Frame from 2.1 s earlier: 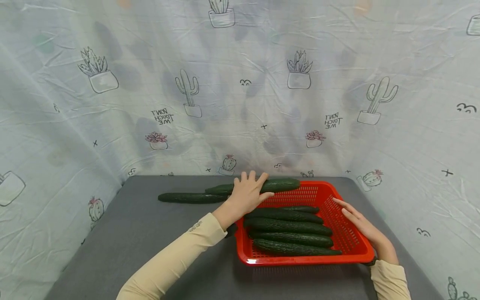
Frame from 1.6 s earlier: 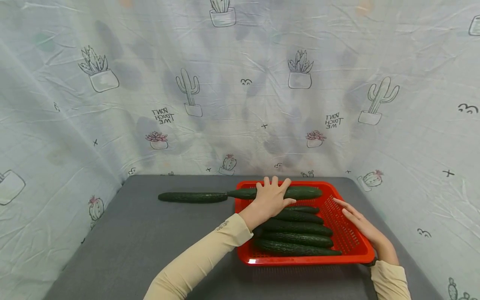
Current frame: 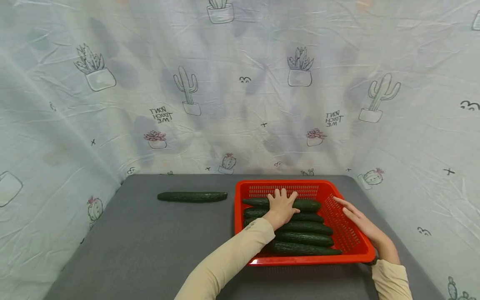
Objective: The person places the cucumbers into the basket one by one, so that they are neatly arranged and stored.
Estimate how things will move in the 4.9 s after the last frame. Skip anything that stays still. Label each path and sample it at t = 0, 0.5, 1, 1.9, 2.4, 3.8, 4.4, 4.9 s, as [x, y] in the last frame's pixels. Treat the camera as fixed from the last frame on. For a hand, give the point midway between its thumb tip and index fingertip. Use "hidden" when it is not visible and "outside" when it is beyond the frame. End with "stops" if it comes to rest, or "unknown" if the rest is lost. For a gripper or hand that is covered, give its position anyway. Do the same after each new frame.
left hand: [298, 206] [295, 206] [295, 204] [293, 193] [280, 184] [215, 190] [201, 194] [200, 197]

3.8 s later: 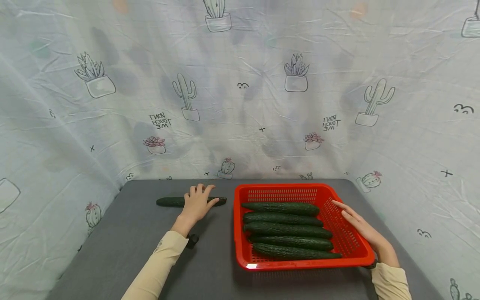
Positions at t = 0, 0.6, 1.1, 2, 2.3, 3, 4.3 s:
long dark green cucumber: [191, 202] [191, 202] [191, 201] [191, 198] [192, 194] [202, 191] [253, 192]
left hand: [214, 194] [200, 199] [199, 202] [200, 195] [203, 190] [215, 186] [267, 191]

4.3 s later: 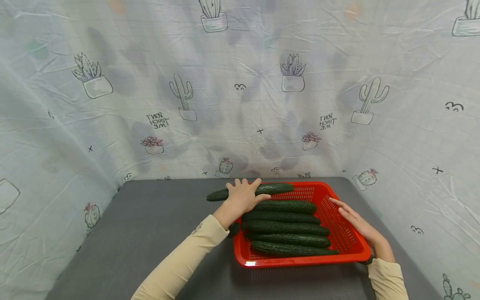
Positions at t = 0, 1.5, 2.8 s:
long dark green cucumber: [251, 191] [284, 212] [281, 218]
left hand: [265, 189] [299, 212] [296, 216]

